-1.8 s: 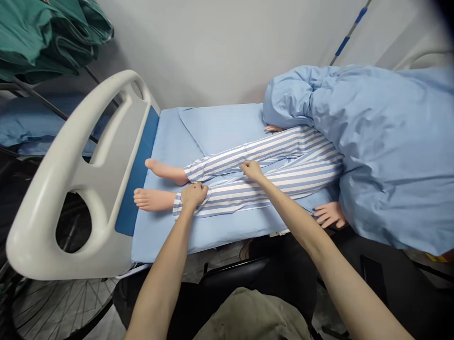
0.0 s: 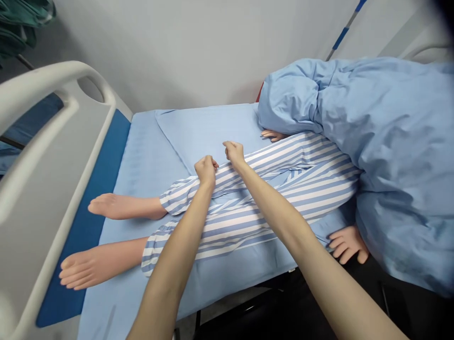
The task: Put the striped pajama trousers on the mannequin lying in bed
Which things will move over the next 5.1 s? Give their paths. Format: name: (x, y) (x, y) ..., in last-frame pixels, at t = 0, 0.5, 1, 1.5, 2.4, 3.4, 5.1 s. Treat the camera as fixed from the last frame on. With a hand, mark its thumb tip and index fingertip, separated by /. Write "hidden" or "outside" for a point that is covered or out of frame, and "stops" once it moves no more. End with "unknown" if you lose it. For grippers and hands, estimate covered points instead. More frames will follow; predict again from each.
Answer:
left hand: (208, 159)/(212, 164) (234, 148)/(235, 153) (251, 153)/(248, 158) (265, 135)/(260, 143) (182, 171)/(178, 181) (201, 165)/(197, 173) (274, 141)/(270, 144)
right hand: (225, 144)/(230, 152) (249, 138)/(256, 144) (275, 121)/(279, 128) unknown

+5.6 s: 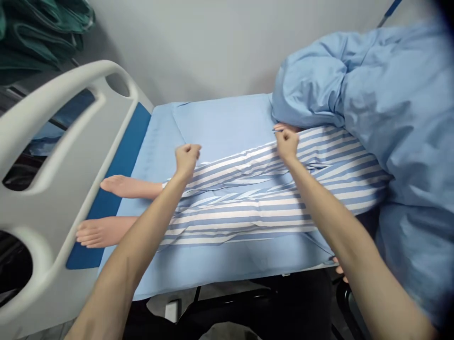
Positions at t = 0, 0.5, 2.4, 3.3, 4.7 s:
left hand: (198, 149)/(193, 158) (175, 164)/(169, 172) (273, 135)/(267, 142) (257, 159)/(247, 165) unknown
right hand: (276, 134)/(280, 143) (188, 165)/(193, 170) (286, 120)/(290, 127) (296, 124)/(302, 132) (236, 196)/(249, 207)

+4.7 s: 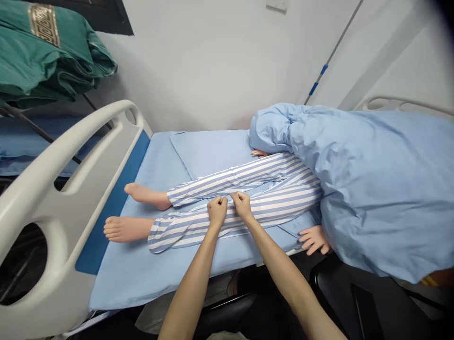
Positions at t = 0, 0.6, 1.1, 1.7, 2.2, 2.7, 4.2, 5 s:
right hand: (232, 194)/(241, 202) (263, 187)/(269, 196) (289, 181)/(294, 190) (298, 188)/(302, 195) (193, 207)/(202, 214) (228, 197)/(237, 204) (292, 181)/(299, 187) (290, 187)/(294, 193)

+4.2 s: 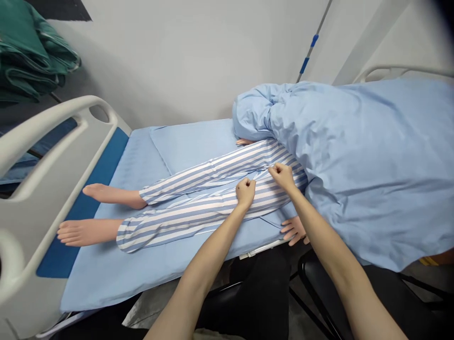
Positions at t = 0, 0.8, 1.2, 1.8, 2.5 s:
left hand: (252, 181)/(250, 188) (210, 187)/(209, 197) (161, 206)/(158, 214) (136, 195)/(139, 205) (203, 197)/(197, 204)
right hand: (268, 171)/(276, 177) (269, 177)/(273, 183) (269, 179)/(272, 183) (153, 200)/(164, 206) (223, 185)/(230, 192)

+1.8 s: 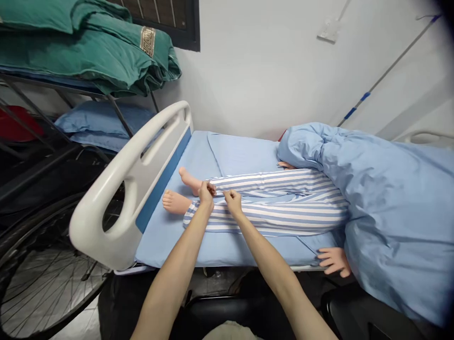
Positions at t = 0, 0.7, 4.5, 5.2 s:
left hand: (216, 182)/(215, 190) (260, 200)/(256, 204) (200, 174)/(198, 175) (201, 188)/(200, 187)
right hand: (224, 190)/(231, 197) (280, 195)/(285, 202) unknown

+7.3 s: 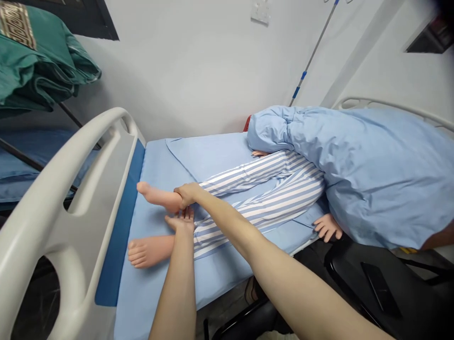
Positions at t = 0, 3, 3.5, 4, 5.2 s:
mannequin in striped pajama trousers: (250, 191) (252, 191) (254, 188) (257, 194) (263, 195)
right hand: (180, 211)/(177, 199) (180, 215)/(179, 204) (189, 221)/(187, 211) (204, 249)/(199, 232) (185, 256)/(189, 235)

